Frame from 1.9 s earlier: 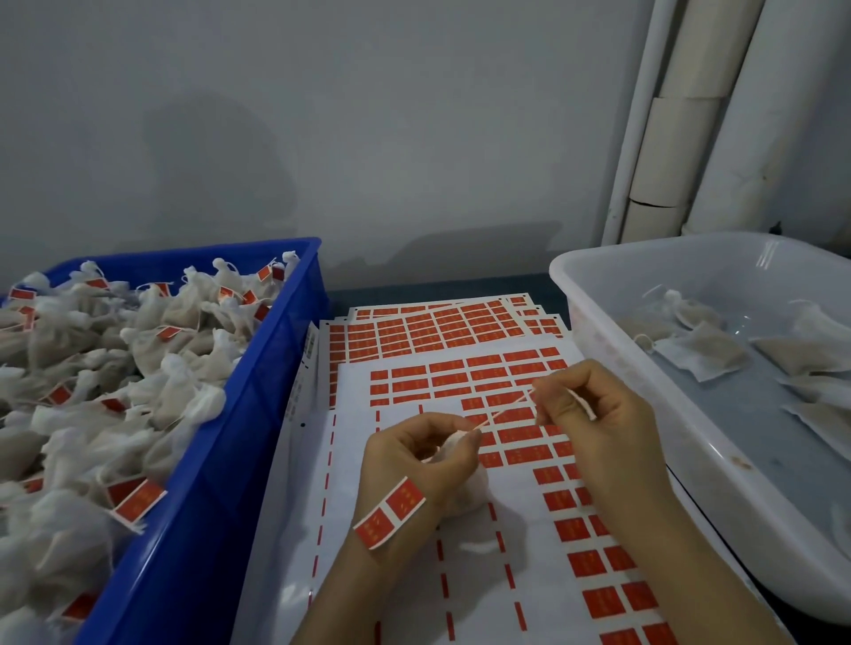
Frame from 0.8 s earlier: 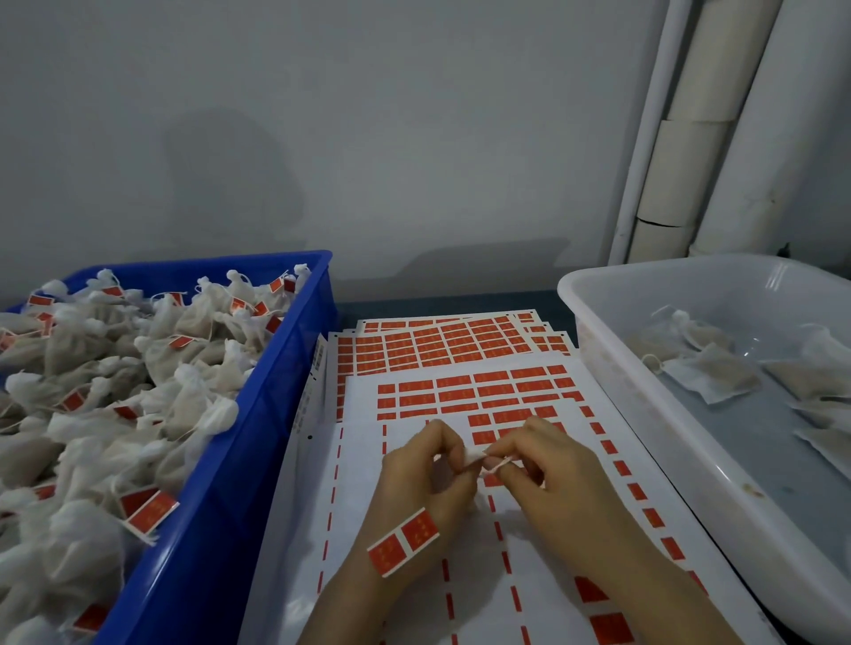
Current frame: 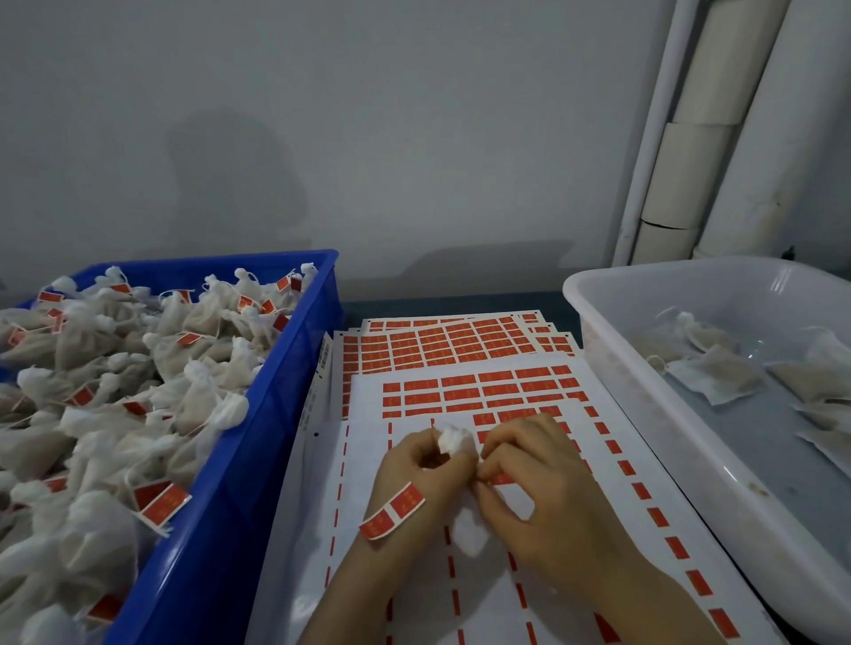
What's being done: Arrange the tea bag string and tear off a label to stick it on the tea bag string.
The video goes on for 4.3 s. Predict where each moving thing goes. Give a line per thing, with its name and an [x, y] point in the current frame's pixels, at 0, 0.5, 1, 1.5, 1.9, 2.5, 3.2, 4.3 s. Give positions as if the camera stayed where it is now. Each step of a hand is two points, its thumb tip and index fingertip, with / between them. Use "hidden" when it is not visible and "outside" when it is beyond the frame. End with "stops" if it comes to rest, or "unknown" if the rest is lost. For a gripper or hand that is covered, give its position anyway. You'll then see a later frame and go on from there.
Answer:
white drawstring tea bag: [456, 455] [466, 467] [454, 463] [451, 461] [463, 479] [489, 494] [461, 508] [492, 544]
red folding sticker label: [392, 512] [421, 538] [410, 520] [386, 504] [380, 505] [383, 508] [386, 509] [398, 518]
left hand: [476, 429]/[472, 439] [481, 454]/[469, 450] [451, 434]/[440, 459] [450, 432]/[446, 419] [463, 424]/[466, 430] [492, 446]/[496, 451] [461, 415]/[463, 420] [523, 482]/[513, 440]
right hand: [468, 484]/[472, 468] [470, 487]/[464, 467] [450, 491]/[458, 476] [451, 489]/[454, 468] [468, 457]/[475, 456] [485, 446]/[482, 426] [483, 438]/[479, 446] [499, 440]/[492, 450]

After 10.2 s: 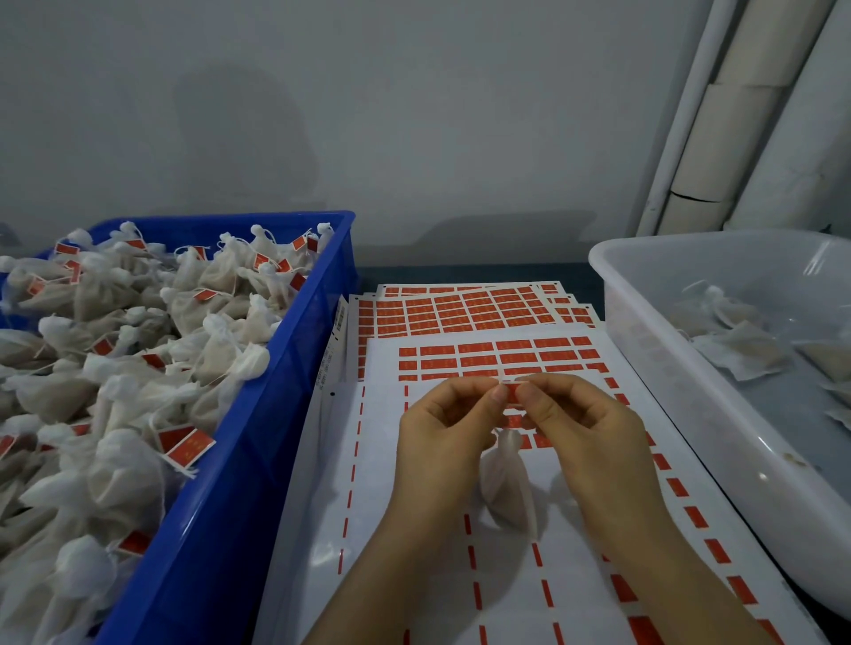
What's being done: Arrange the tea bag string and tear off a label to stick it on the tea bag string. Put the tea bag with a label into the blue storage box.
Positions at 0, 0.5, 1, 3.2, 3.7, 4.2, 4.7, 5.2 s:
white drawstring tea bag: hidden hidden [493, 476] [259, 327] [263, 321] [264, 313] stops
red folding sticker label: hidden hidden [458, 387] [266, 279] [270, 281] [273, 279] hidden hidden

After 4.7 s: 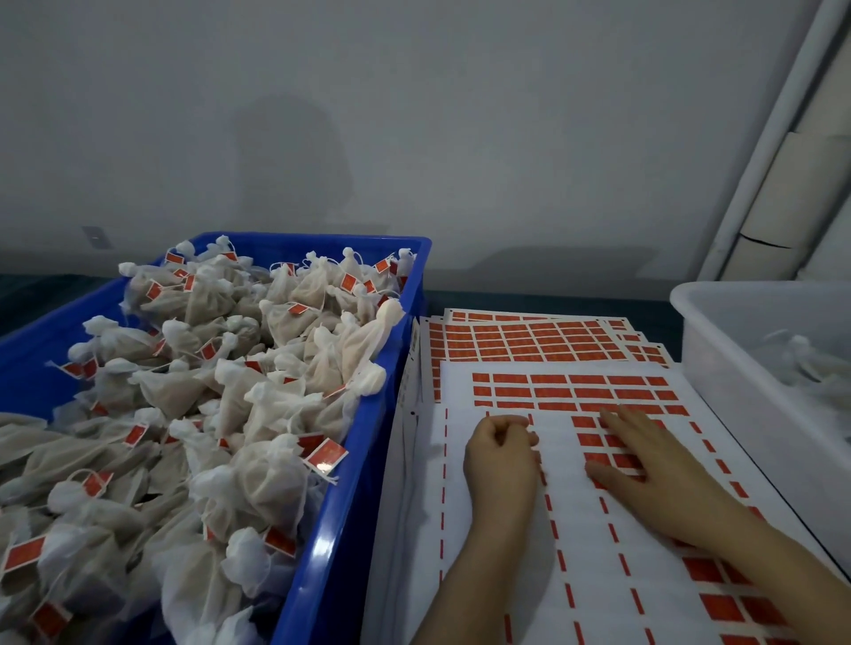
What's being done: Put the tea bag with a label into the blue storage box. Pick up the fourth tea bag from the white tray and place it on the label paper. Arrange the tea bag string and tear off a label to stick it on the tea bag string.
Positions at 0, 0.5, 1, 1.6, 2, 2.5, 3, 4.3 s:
white drawstring tea bag: [784, 368] [784, 368] [784, 368] [783, 364] [782, 361] [709, 359] [565, 427] [601, 479]
left hand: [507, 414]/[521, 412] [529, 423]/[547, 427] [536, 433]/[549, 437] [535, 439]/[547, 442] [534, 436]/[549, 437] [549, 394]/[565, 401] [599, 418]/[584, 429] [618, 469]/[596, 479]
right hand: [580, 461]/[603, 404] [599, 492]/[616, 433] outside [697, 357]/[693, 325] [791, 327]/[773, 331] [753, 297]/[721, 298] [619, 416]/[621, 409] [678, 401]/[663, 422]

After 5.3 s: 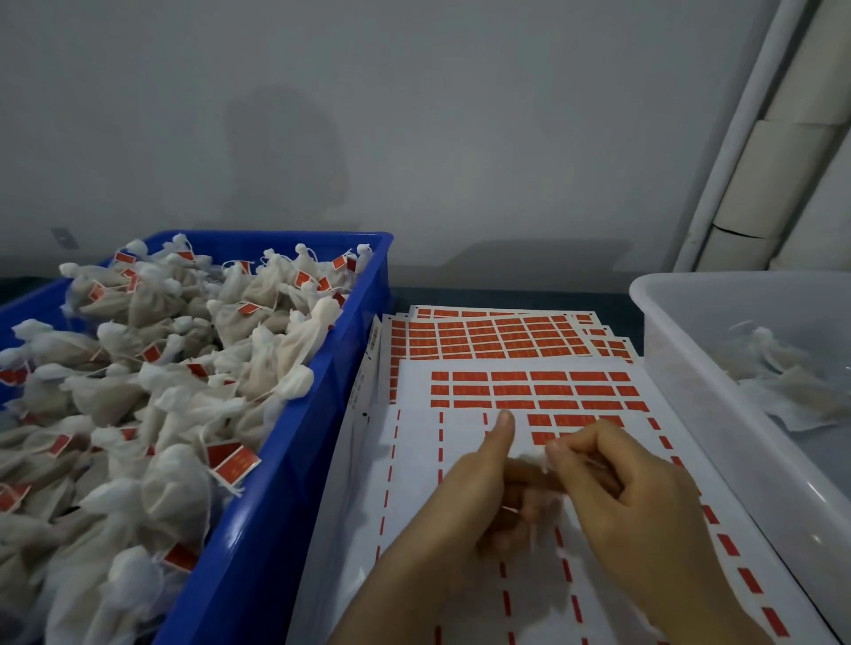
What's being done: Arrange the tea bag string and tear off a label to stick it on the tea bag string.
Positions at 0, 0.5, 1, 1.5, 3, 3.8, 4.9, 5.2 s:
white drawstring tea bag: [521, 505] [488, 445] [515, 468] [501, 454] [524, 487] [518, 526] [527, 492] [545, 497]
left hand: [518, 410]/[568, 495] [514, 451]/[517, 453] [515, 445]/[521, 420] [479, 432]/[488, 459] [532, 430]/[545, 436] [526, 418]/[530, 415] [573, 496]/[550, 439] [581, 489]/[574, 458]
right hand: [541, 462]/[550, 465] [519, 502]/[524, 503] [505, 479]/[498, 461] [513, 477]/[519, 471] [541, 445]/[535, 439] [528, 446]/[522, 464] [595, 413]/[573, 408] [596, 415]/[577, 428]

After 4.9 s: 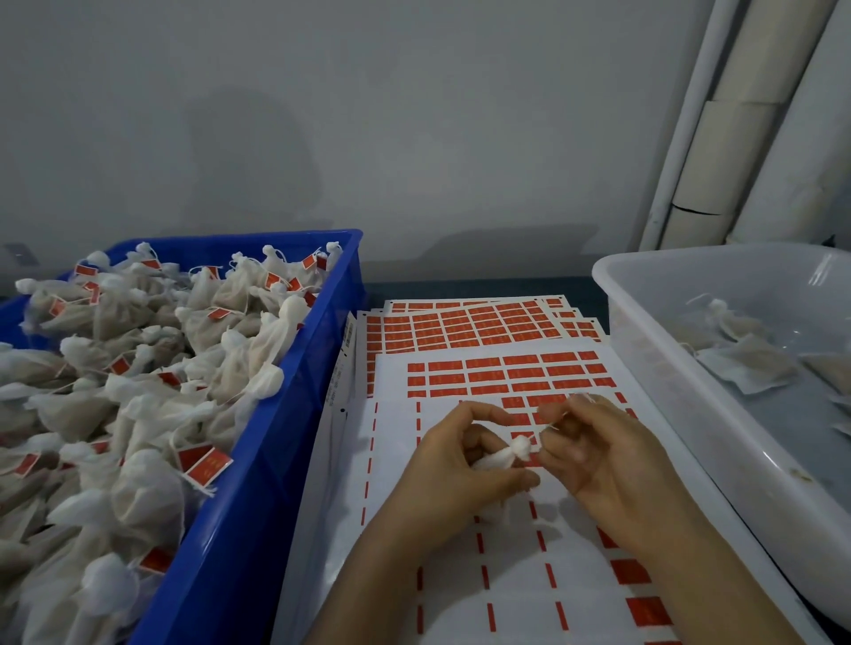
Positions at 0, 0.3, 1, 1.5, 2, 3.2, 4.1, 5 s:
white drawstring tea bag: [500, 469] [517, 472] [506, 516] [477, 496] [478, 498] [485, 505] [488, 508] [491, 501]
partly used sheet of red labels: [539, 543] [539, 543] [539, 543] [539, 543] [538, 540] [539, 544] [537, 545] [554, 579]
left hand: [543, 468]/[519, 417] [550, 462]/[542, 433] [530, 414]/[555, 432] [450, 392]/[459, 402] [443, 388]/[462, 405] [489, 412]/[499, 435] [489, 421]/[497, 448] [499, 414]/[507, 427]
right hand: [560, 389]/[540, 386] [561, 391]/[544, 405] [539, 402]/[531, 400] [500, 468]/[516, 421] [507, 459]/[505, 436] [513, 451]/[514, 427] [502, 464]/[533, 410] [509, 466]/[517, 430]

